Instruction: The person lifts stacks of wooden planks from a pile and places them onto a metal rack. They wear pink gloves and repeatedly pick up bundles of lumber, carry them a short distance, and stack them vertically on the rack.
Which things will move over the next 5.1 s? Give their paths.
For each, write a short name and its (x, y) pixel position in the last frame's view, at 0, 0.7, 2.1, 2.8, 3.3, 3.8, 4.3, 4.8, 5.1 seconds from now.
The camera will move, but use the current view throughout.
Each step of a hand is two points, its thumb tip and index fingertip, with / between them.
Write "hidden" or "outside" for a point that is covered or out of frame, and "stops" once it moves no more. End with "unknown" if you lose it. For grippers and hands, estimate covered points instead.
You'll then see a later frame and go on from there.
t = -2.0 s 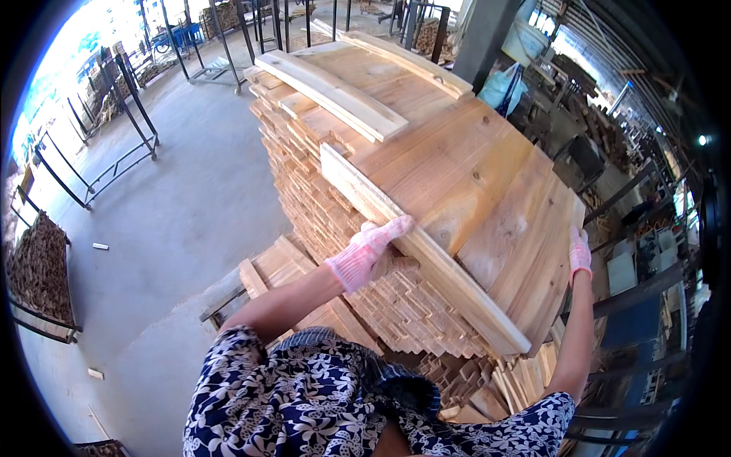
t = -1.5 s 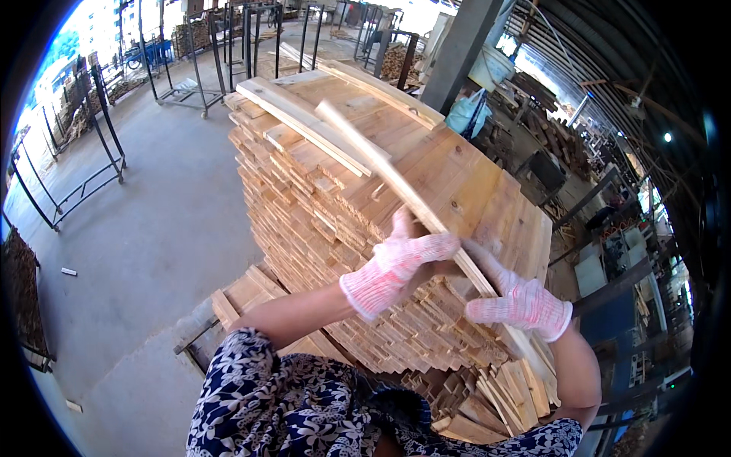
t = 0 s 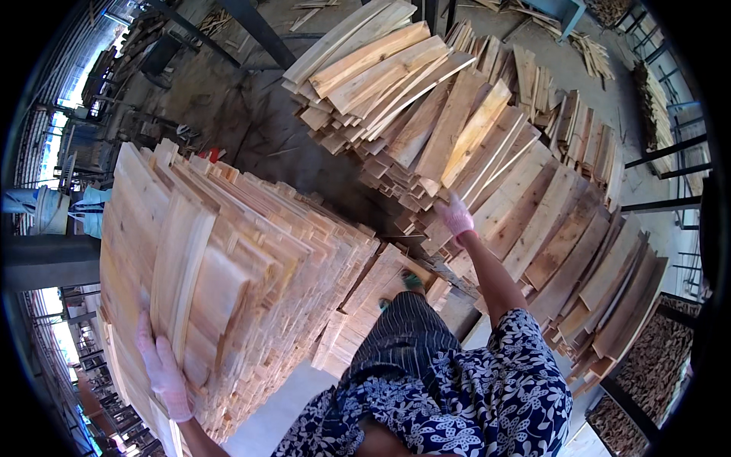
golden wooden plank: (475, 131) (485, 128) (89, 171) (112, 240) (109, 222) stops
brown-grained wooden plank: hidden hidden hidden hidden hidden (454, 119) (459, 100) (473, 122) (484, 173)
left hand: (159, 337)/(143, 311) (154, 349)/(142, 327) (176, 322)/(152, 302) (126, 255)/(104, 227) (128, 264)/(106, 240) (136, 223)/(131, 188) (138, 223)/(131, 197) (146, 217)/(141, 193) (153, 204)/(148, 181)
right hand: (436, 204)/(451, 191) (449, 159)/(482, 154) (195, 124)/(141, 115) (143, 167)/(115, 170) (203, 63)/(186, 45) (466, 211)/(467, 213) (412, 130)/(442, 123) (454, 174)/(478, 159) (471, 230)/(485, 213)

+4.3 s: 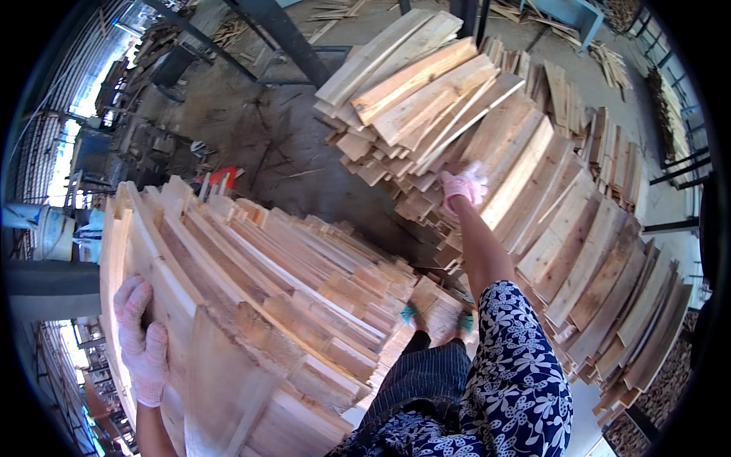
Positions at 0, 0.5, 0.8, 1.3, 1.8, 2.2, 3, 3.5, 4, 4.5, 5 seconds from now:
brown-grained wooden plank: (493, 139) (508, 164) (519, 221) (199, 51) (193, 392) (205, 408) (232, 419) (232, 419) hidden hidden hidden
bundle of wooden planks: hidden hidden hidden hidden hidden hidden hidden (634, 316) (634, 316) (631, 336) (625, 336)
left hand: (160, 326)/(145, 287) (168, 317)/(155, 285) (173, 303)/(162, 274) outside (245, 440)/(175, 388) (244, 441)/(187, 403) (265, 443)/(208, 417) (208, 406)/(159, 376) (500, 405)/(513, 381) (597, 331)/(590, 302) (607, 335)/(600, 319)
right hand: (447, 176)/(477, 167) (489, 224)/(513, 205) (505, 283)/(518, 263) (493, 266)/(455, 161) (278, 316)/(185, 311) (275, 370)/(195, 343) (166, 187)/(167, 155) (214, 278)/(210, 218) (590, 387)/(600, 384) (612, 393)/(617, 397) (610, 392)/(613, 396)

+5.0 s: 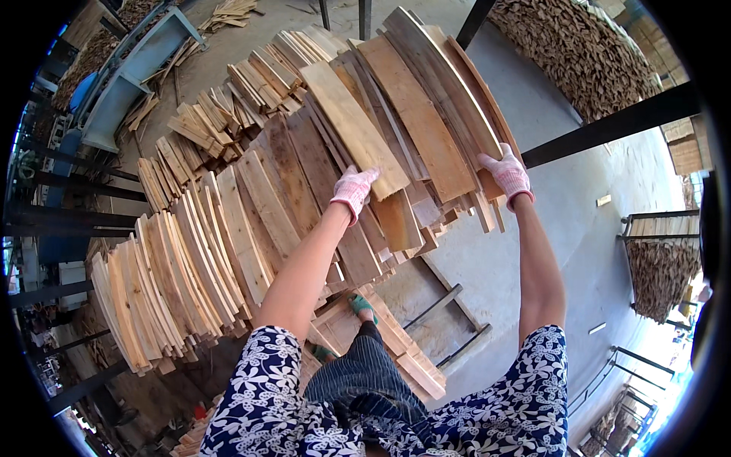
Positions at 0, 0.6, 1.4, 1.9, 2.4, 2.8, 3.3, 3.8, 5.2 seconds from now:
bundle of wooden planks: (411, 123) (425, 132) (430, 132) (430, 122) (417, 133) (373, 152) (361, 166) (349, 228) outside
left hand: (380, 166)/(365, 166) (448, 172)/(442, 183) (459, 173)/(466, 175) (459, 175)/(464, 180) (431, 188)/(446, 187) (369, 250)/(357, 232) (371, 223)/(339, 224) (338, 291)/(342, 275) outside
right hand: (482, 157)/(500, 145) (484, 154)/(505, 138) (485, 153)/(501, 140) (471, 162)/(487, 148) (448, 176)/(465, 155) (390, 179)/(417, 167) (382, 194)/(416, 175) (383, 262)/(382, 249) outside

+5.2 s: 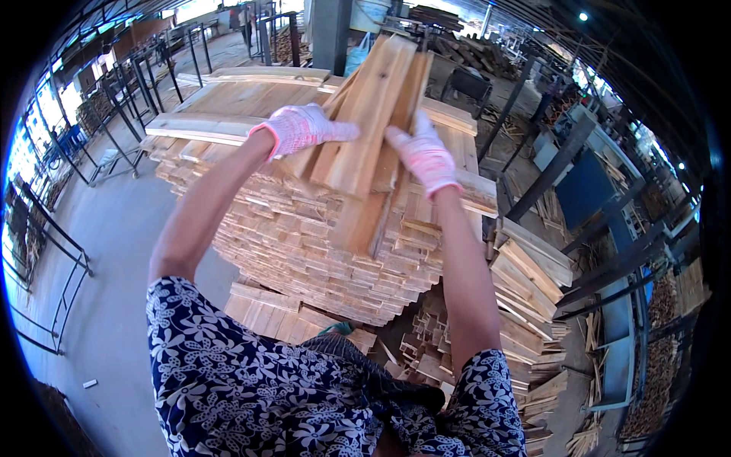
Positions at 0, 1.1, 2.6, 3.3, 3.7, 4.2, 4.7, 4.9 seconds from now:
bundle of wooden planks: (368, 126) (382, 84) stops
bundle of wide wooden planks: hidden hidden outside outside (462, 446) (453, 449) (462, 438) (444, 435)
left hand: (359, 134)/(317, 132) (466, 125)/(470, 112) (516, 370)/(526, 372) (423, 451)/(425, 435) (445, 427)/(436, 417) (419, 437)/(426, 416) (434, 426)/(430, 406) (418, 408)/(419, 399)
right hand: (397, 130)/(413, 125) (443, 297)/(448, 291) (406, 438)/(400, 436) (410, 453)/(404, 451) outside (441, 444)/outside (440, 435)/(430, 455) (422, 432)/(411, 439)

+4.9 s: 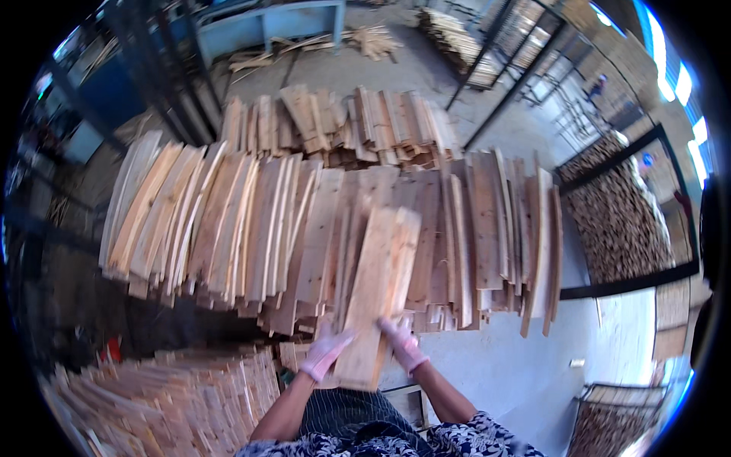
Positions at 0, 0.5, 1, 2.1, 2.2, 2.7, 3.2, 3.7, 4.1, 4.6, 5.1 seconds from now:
bundle of wide wooden planks: (379, 291) (370, 304) (133, 353) hidden hidden hidden hidden hidden hidden hidden hidden
thick bundle of mixed wooden planks: hidden hidden hidden (532, 247) (532, 247) (547, 218) (540, 211) (541, 211) (535, 204) (530, 210) (528, 227)
left hand: (350, 331)/(337, 321) (358, 351)/(335, 336) (214, 455)/(174, 408) (321, 385)/(298, 366) (381, 364)/(365, 347) (496, 280)/(489, 274) (500, 253)/(473, 251) (491, 248)/(475, 245) (505, 239)/(472, 230) (505, 237)/(470, 235) (492, 254)/(456, 250)
right hand: (382, 319)/(393, 312) (383, 321)/(391, 309) (189, 392)/(174, 312) (322, 325)/(322, 312) (444, 304)/(442, 299) (515, 271)/(535, 256) (516, 277)/(523, 261) (503, 267)/(516, 251) (528, 241)/(517, 244) (517, 244)/(518, 242) (500, 258)/(508, 251)

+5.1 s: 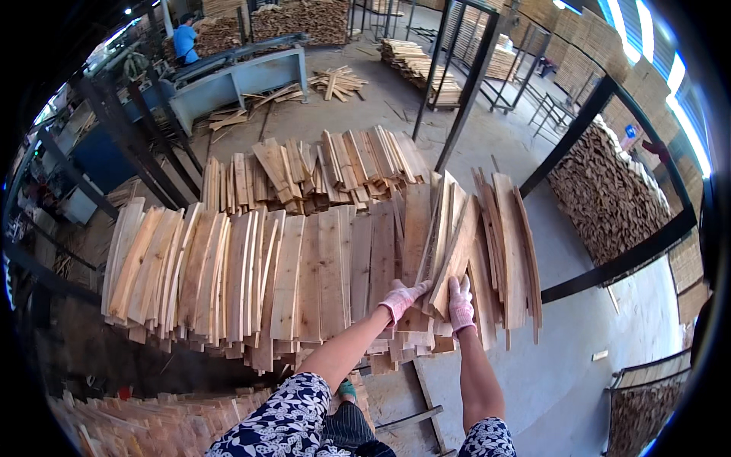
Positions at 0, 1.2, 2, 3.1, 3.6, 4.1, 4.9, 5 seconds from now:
thick bundle of mixed wooden planks: (440, 249) (423, 322) (439, 307) (405, 339) (304, 307) hidden hidden hidden
left hand: (430, 283)/(398, 285) (390, 349)/(381, 332) (407, 339)/(384, 323) (386, 371)/(370, 334) (289, 380)/(253, 325) unknown
right hand: (446, 285)/(460, 275) (444, 318)/(452, 311) (471, 330)/(480, 330) (443, 351)/(428, 340) (346, 329)/(328, 310) unknown

